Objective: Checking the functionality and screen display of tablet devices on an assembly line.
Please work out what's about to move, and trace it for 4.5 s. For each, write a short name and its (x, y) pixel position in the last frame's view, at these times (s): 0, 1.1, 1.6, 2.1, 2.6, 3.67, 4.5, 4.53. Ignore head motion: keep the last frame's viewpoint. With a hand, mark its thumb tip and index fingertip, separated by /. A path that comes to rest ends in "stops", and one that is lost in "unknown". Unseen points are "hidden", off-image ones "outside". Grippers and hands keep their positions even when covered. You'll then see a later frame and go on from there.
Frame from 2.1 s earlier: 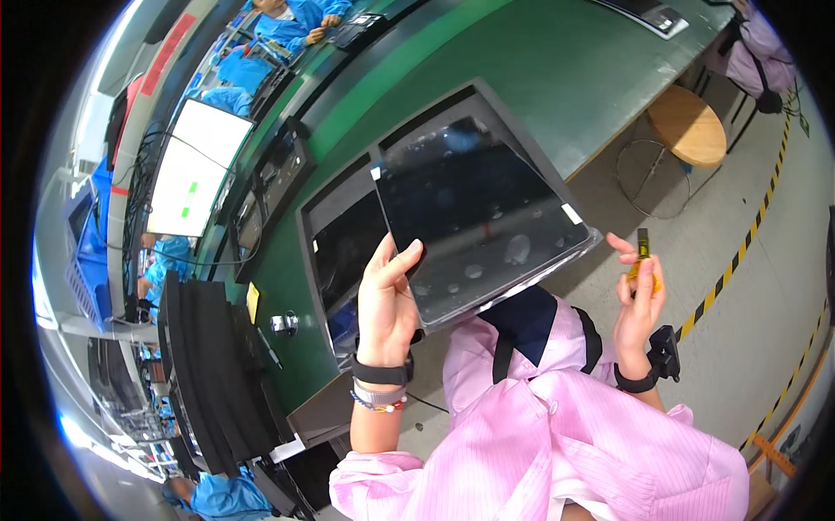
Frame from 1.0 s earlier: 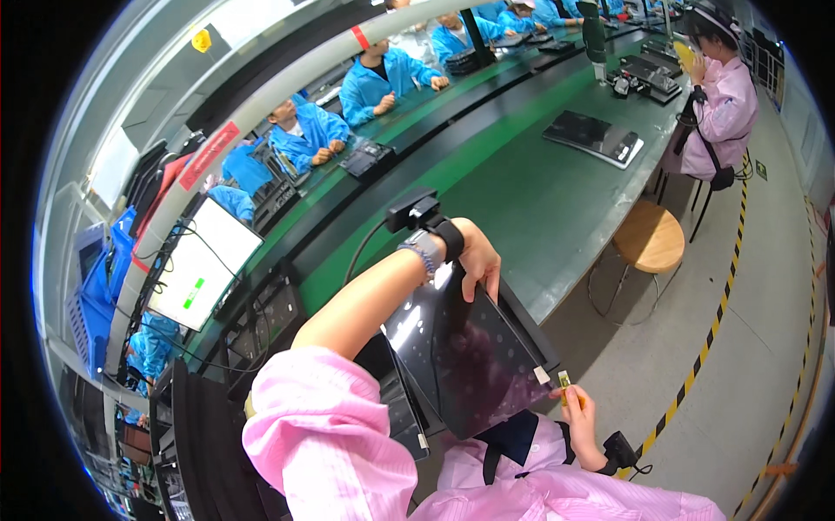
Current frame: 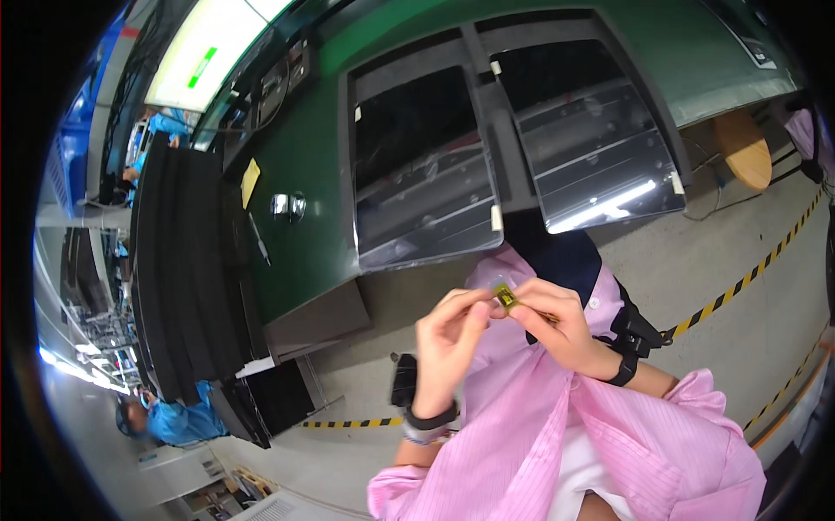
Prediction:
black tablet: (424, 167) (412, 165) (510, 146) (415, 154) (416, 167) (422, 168) stops
small test card with yellow tab: (506, 298) (304, 110) (331, 169) (360, 226) (386, 276) (490, 258) hidden hidden
small test card with yellow tab: hidden (519, 214) (505, 224) (494, 233) (485, 240) (487, 226) (487, 235) (487, 235)
left hand: (485, 308)/(495, 295) (303, 102)/(315, 101) (357, 55)/(360, 59) (335, 129)/(327, 140) (365, 251)/(381, 245) (479, 253)/(461, 245) (465, 246)/(473, 228) (465, 245)/(473, 229)
right hand: (516, 312)/(503, 306) (474, 208)/(486, 228) outside/(431, 2) (462, 265)/(429, 201) (493, 249)/(447, 197) (498, 237)/(454, 194) (490, 235)/(449, 194) (490, 235)/(449, 194)

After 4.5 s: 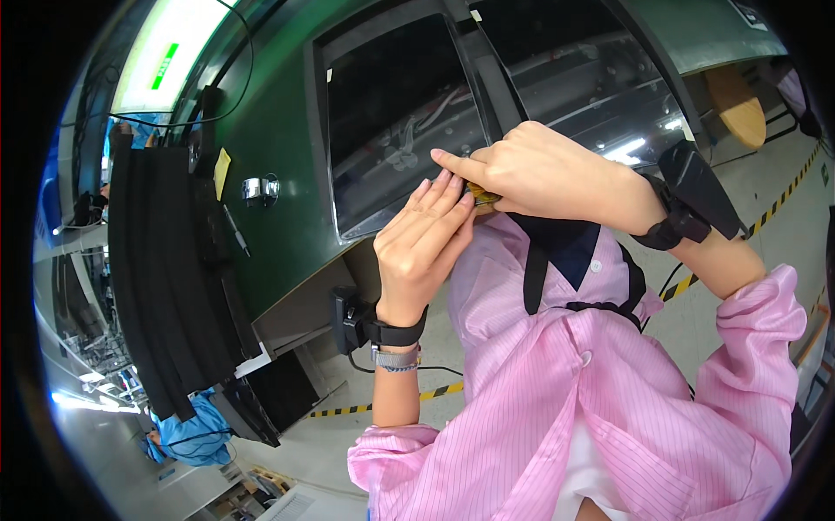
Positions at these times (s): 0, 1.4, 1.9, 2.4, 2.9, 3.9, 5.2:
black tablet: (581, 72) (581, 72) (581, 72) (581, 72) (581, 72) (580, 91) (581, 76)
small test card with yellow tab: (484, 197) (705, 187) (691, 176) (693, 178) (682, 165) (688, 177) (688, 177)
left hand: (460, 210)/(468, 190) (659, 204)/(653, 179) (664, 220)/(662, 202) (661, 178)/(673, 139) (656, 166)/(669, 142) (419, 56)/(431, 21) (291, 246)/(310, 224)
right hand: (487, 197)/(436, 153) (688, 198)/(687, 200) (676, 185)/(670, 191) (686, 164)/(667, 165) (671, 160)/(661, 156) (597, 39)/(617, 19) (687, 148)/(664, 146)

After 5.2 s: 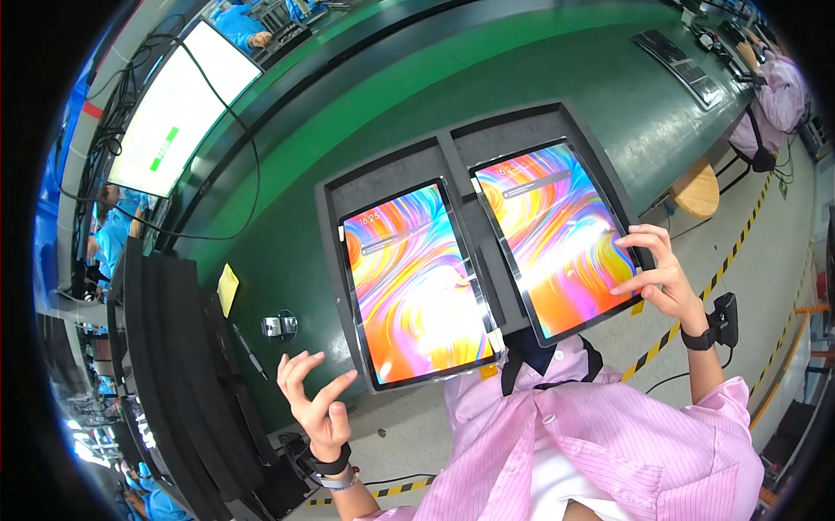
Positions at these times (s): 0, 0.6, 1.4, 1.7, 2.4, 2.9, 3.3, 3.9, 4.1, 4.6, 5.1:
left hand: (342, 398)/(347, 374) (338, 300)/(347, 279) (333, 401)/(339, 369) (349, 498)/(337, 453) (378, 388)/(385, 359) (362, 399)/(359, 360) (365, 401)/(356, 383) (353, 369)/(332, 337) (336, 371)/(323, 336) (344, 227)/(351, 210) (346, 258)/(363, 249)
right hand: (637, 295)/(621, 290) (619, 205)/(602, 198) (583, 335)/(567, 310) (483, 476)/(449, 425) (578, 348)/(560, 331) (588, 311)/(573, 297) (678, 278)/(668, 270) (671, 245)/(650, 214) (670, 231)/(645, 208) (559, 148)/(550, 134) (603, 166)/(590, 159)

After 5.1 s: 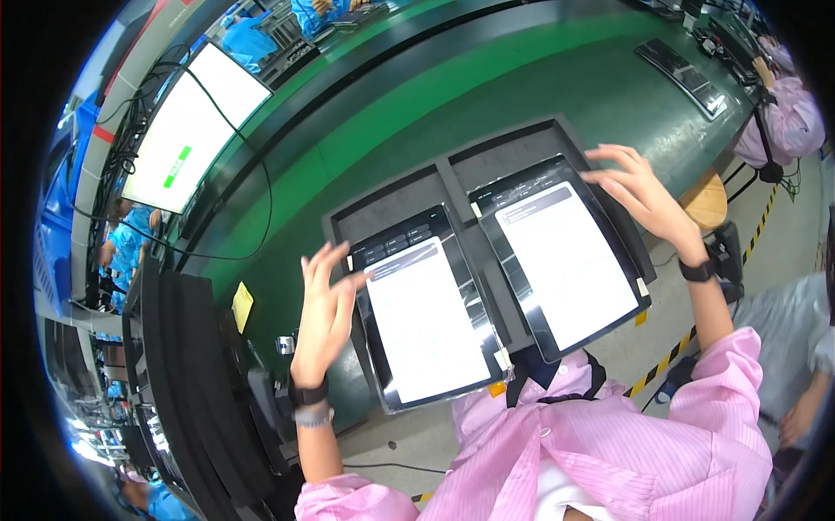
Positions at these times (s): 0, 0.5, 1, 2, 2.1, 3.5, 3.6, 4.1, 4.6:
small test card with yellow tab: (641, 318) (641, 318) (641, 318) (641, 318) (641, 318) (641, 318) (641, 318) (637, 349) (522, 384)
left hand: (357, 282)/(374, 272) (421, 381)/(431, 363) (478, 402)/(482, 370) (400, 331)/(405, 304) (399, 331)/(404, 303) (545, 372)/(550, 321) (574, 370)/(573, 316) (575, 346)/(577, 303) (485, 392)/(474, 330)
right hand: (606, 189)/(593, 181) (651, 270)/(639, 258) (645, 295)/(636, 251) (612, 252)/(604, 244) (605, 251)/(598, 245) (682, 277)/(673, 273) (659, 299)/(649, 303) (642, 345)/(634, 362) (497, 383)/(490, 377)

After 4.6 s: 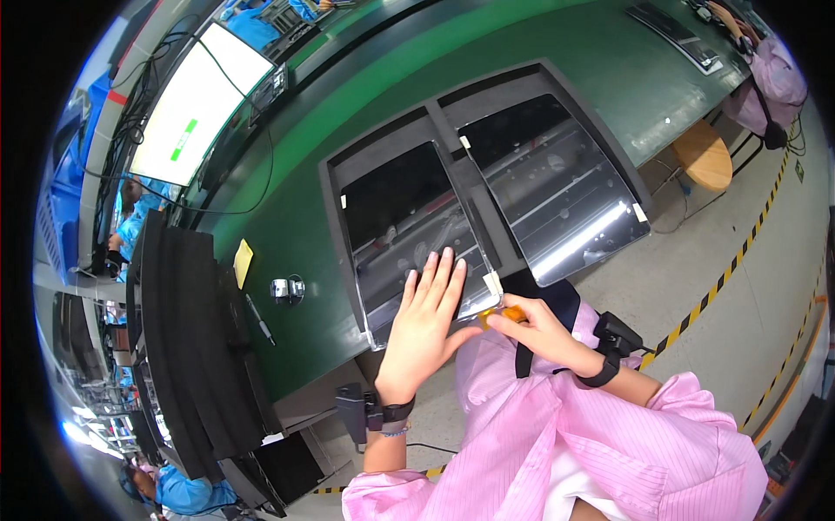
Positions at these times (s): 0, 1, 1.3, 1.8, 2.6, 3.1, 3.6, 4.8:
black tablet: (557, 186) (558, 186) (560, 129) (493, 52) (409, 38) (370, 42) stops
black tablet: (415, 241) (416, 245) (360, 219) (314, 132) (328, 83) (290, 93) stops
black foam tray: (478, 206) (478, 198) (462, 172) (418, 106) (371, 64) (328, 66) stops
small test card with yellow tab: (488, 317) (668, 186) (710, 110) (671, 35) (540, 5) (495, 5) (528, 60) (640, 72)
small test card with yellow tab: (514, 314) (671, 189) (713, 110) (673, 29) hidden hidden hidden hidden
left hand: (478, 334)/(463, 261) (354, 307)/(363, 294) (277, 300)/(293, 295) (243, 221)/(260, 226) (320, 135)/(311, 144) (299, 156)/(305, 148) (280, 316)/(275, 285) outside/(535, 11)
right hand: (490, 322)/(484, 318) (663, 177)/(649, 197) (701, 99)/(696, 128) (659, 16)/(652, 37) (494, 16)/(494, 32) (497, 7)/(495, 21) (532, 58)/(540, 77) (639, 89)/(640, 103)

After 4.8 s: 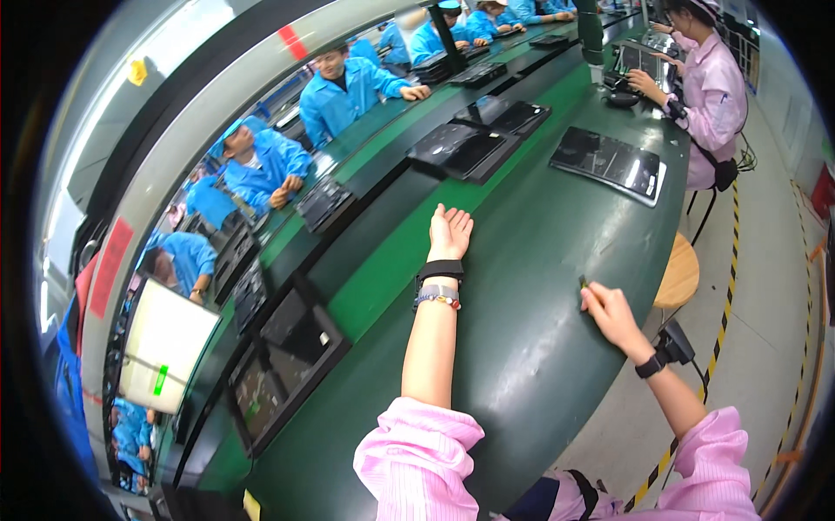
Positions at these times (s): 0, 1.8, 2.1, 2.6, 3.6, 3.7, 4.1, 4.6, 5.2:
small test card with yellow tab: (583, 287) (589, 284) (600, 289) outside outside stops
small test card with yellow tab: hidden hidden hidden hidden hidden hidden hidden (570, 505) (595, 483)
black foam tray: (489, 143) (457, 200) (453, 344) (458, 501) stops
black tablet: (457, 147) (410, 211) (390, 358) (401, 505) outside outside outside stops
black tablet: (505, 115) (473, 156) (472, 284) (496, 435) stops
left hand: (441, 201)/(457, 205) (419, 249)/(417, 250) (408, 435)/(404, 437) outside (346, 471)/(344, 456) (348, 477)/(348, 461) (401, 517)/(399, 501) outside outside
right hand: (585, 292)/(590, 303) (591, 289)/(593, 306) (596, 295)/(589, 312) outside outside outside outside (563, 510)/(553, 515) (605, 472)/(601, 467)

